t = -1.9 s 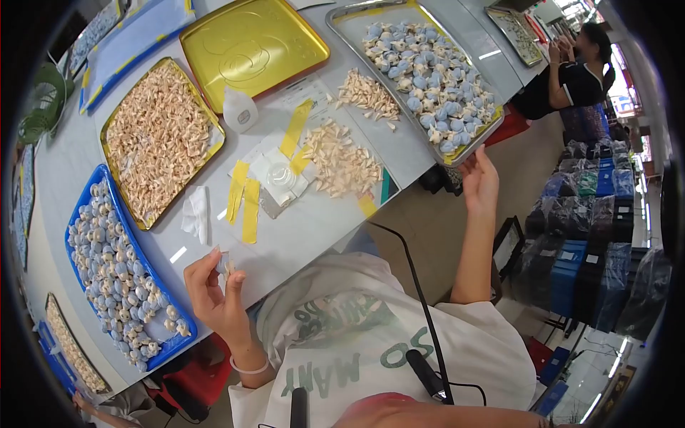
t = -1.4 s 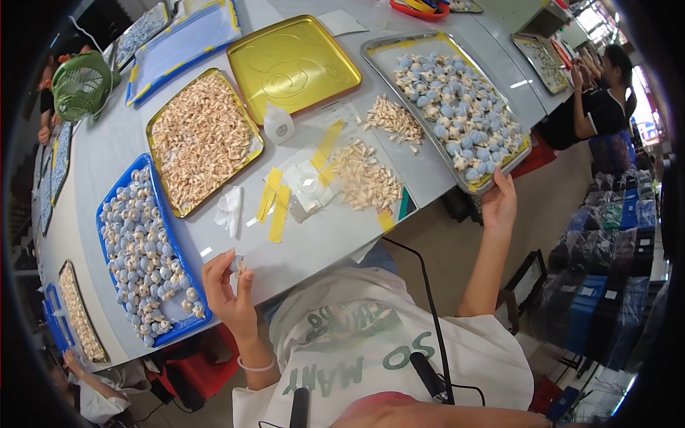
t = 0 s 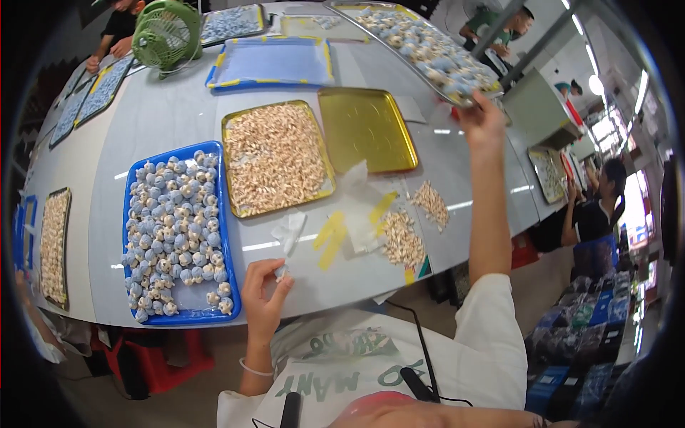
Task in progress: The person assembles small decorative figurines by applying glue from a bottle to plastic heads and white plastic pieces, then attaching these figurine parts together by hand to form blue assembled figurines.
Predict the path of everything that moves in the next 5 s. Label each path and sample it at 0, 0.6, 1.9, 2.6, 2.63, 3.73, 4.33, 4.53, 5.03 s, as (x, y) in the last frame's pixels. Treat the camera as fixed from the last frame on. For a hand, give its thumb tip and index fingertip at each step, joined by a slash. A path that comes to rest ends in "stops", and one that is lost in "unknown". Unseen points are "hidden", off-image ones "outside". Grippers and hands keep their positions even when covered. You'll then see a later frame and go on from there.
metal tray of figurine heads: (417, 48) (335, 33) (328, 25) hidden hidden hidden hidden hidden hidden
empty blue tray with yellow tape: (272, 62) (272, 62) (262, 53) (505, 165) (498, 179) (459, 207) stops
blue-haired figurine head: (280, 272) (279, 279) (275, 271) (267, 272) (268, 271) (317, 272) (319, 273) (319, 269) (308, 272)
small cream plastic ear piece: hidden hidden hidden hidden hidden hidden (431, 244) (421, 245) (399, 239)
left hand: (289, 280)/(281, 264) (289, 283)/(275, 269) (283, 275)/(274, 260) (274, 279)/(264, 263) (274, 279)/(263, 262) (325, 282)/(310, 261) (325, 283)/(312, 264) (323, 279)/(313, 260) (309, 282)/(305, 264)
right hand: (474, 91)/(472, 84) (355, 49)/(357, 47) (323, 51)/(329, 51) (547, 228)/(553, 224) (538, 234)/(543, 230) (444, 233)/(446, 230) (430, 243)/(428, 237) (423, 245)/(424, 238) (402, 241)/(404, 232)

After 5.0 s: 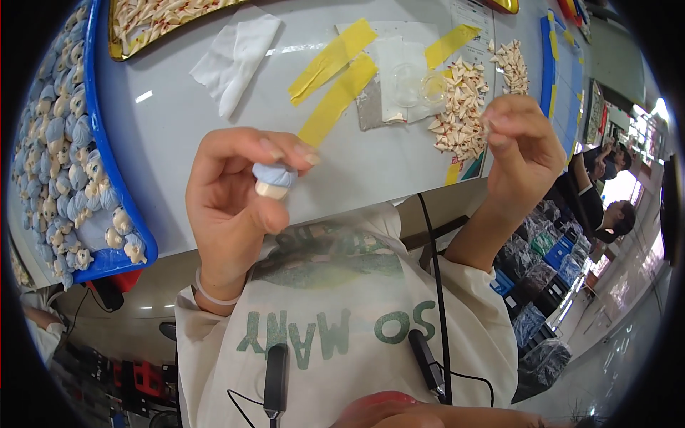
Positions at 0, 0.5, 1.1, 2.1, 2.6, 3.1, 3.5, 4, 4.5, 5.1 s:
blue-haired figurine head: (274, 179) (303, 191) (327, 207) (367, 262) (349, 252) (327, 214) (320, 187) (303, 158) stops
blue-haired figurine head: hidden hidden hidden hidden hidden hidden hidden hidden (102, 182) (305, 202)
small cream plastic ear piece: (487, 126) (443, 90) (396, 226) (385, 268) (495, 188) (449, 156) (447, 158) (458, 154) (463, 160) (448, 183)
left hand: (277, 225)/(269, 146) (307, 249)/(303, 168) (314, 244)/(316, 162) (366, 304)/(367, 231) (346, 288)/(350, 216) (327, 254)/(318, 177) (321, 198)/(310, 156) (66, 141)/(54, 116) (88, 250)/(60, 227) (277, 280)/(305, 190)
right hand: (490, 131)/(503, 121) (461, 94)/(465, 81) (394, 236)/(418, 203) (388, 264)/(412, 265) (486, 192)/(502, 181) (452, 157)/(464, 153) (446, 156)/(458, 154) (460, 155)/(472, 151) (464, 160)/(477, 157) (452, 180)/(467, 175)

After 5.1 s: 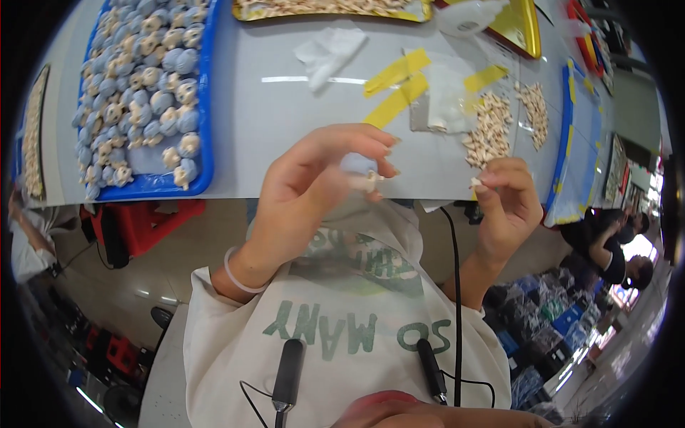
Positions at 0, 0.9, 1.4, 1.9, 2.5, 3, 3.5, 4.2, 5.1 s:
blue-haired figurine head: (361, 173) (389, 189) (396, 215) (320, 126) (322, 116) stops
blue-haired figurine head: hidden hidden hidden hidden hidden hidden (231, 168) (379, 163) (376, 164)
small cream plastic ear piece: (475, 184) (444, 214) hidden hidden hidden hidden hidden hidden hidden
left hand: (351, 179)/(374, 144) (394, 219)/(396, 168) (404, 229)/(415, 195) (337, 145)/(331, 108) (117, 130)/(99, 117) (137, 128)/(123, 109) (232, 183)/(227, 153) (384, 180)/(396, 163) (377, 173)/(383, 159)
right hand: (478, 183)/(490, 177) (442, 217)/(460, 200) (411, 204)/(427, 211) (503, 162)/(513, 155) (530, 132)/(533, 129) (503, 132)/(507, 126) (496, 136)/(501, 130) (495, 128)/(504, 130) (490, 143)/(495, 133)

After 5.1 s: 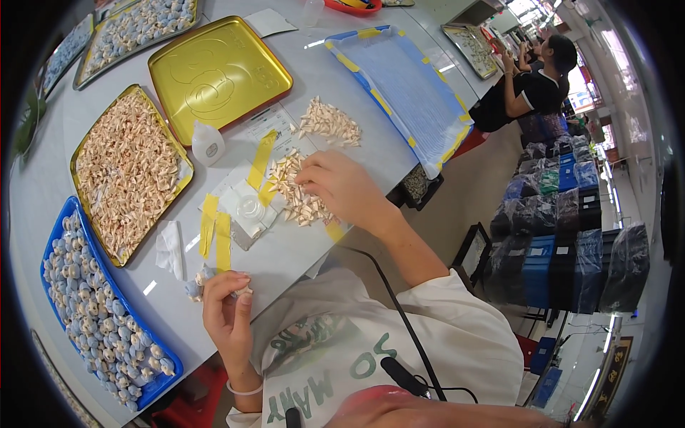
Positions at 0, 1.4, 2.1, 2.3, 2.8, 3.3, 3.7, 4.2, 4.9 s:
small cream plastic ear piece: hidden (330, 185) (297, 230) (298, 209) (319, 187) hidden hidden hidden hidden
left hand: (247, 294)/(242, 285) (258, 306)/(240, 291) (247, 310)/(232, 285) (247, 319)/(230, 293) (256, 302)/(238, 286) (255, 296)/(240, 284) (254, 295)/(243, 282) stops
right hand: (308, 192)/(304, 182) (331, 188)/(330, 174) (299, 227)/(294, 217) (299, 213)/(296, 200) (327, 181)/(323, 177) (336, 142)/(336, 136) (346, 134)/(348, 128) (337, 141)/(332, 133) (312, 133)/(305, 127)

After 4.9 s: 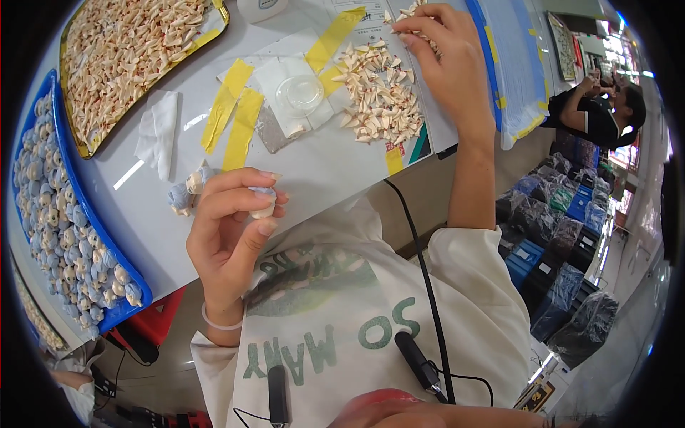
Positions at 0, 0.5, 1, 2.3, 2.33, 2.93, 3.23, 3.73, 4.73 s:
blue-haired figurine head: (261, 201) (264, 200) hidden (272, 211) (274, 212) (261, 226) (269, 223) (275, 227) (207, 194)
small cream plastic ear piece: hidden hidden (413, 33) (358, 174) (357, 172) (348, 74) (327, 93) (313, 232) hidden
right hand: (417, 36)/(410, 24) (408, 27)/(408, 17) (424, 35)/(416, 28) (358, 182)/(354, 161) (355, 181)/(350, 160) (357, 76)/(356, 60) (337, 85)/(331, 73) (311, 241)/(333, 205) (443, 70)/(445, 58)

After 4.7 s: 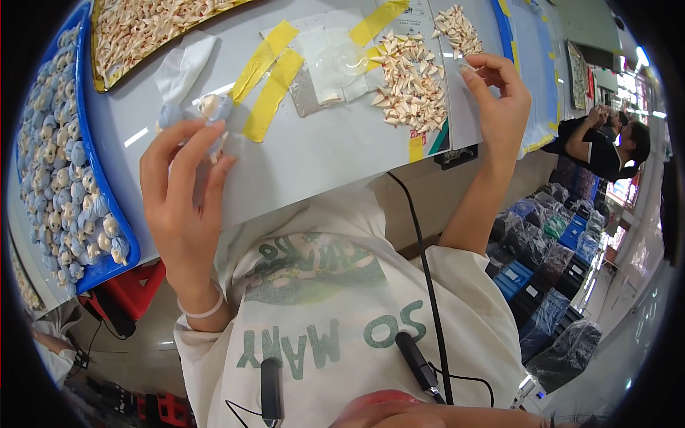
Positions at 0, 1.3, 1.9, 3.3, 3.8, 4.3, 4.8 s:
blue-haired figurine head: hidden hidden (74, 246) (259, 212) (272, 191) (161, 112) (161, 112)
small cream plastic ear piece: hidden hidden (459, 49) (299, 212) hidden hidden hidden
left hand: (223, 160)/(213, 130) (94, 234)/(73, 228) (71, 258)/(59, 243) (280, 242)/(262, 183) (283, 207)/(274, 184) (195, 160)/(194, 126) (95, 216)/(71, 200)
right hand: (470, 72)/(474, 61) (475, 37)/(470, 27) (464, 53)/(471, 41) (301, 217)/(313, 191) (300, 201)/(307, 191) (471, 61)/(471, 51) (482, 66)/(484, 62)

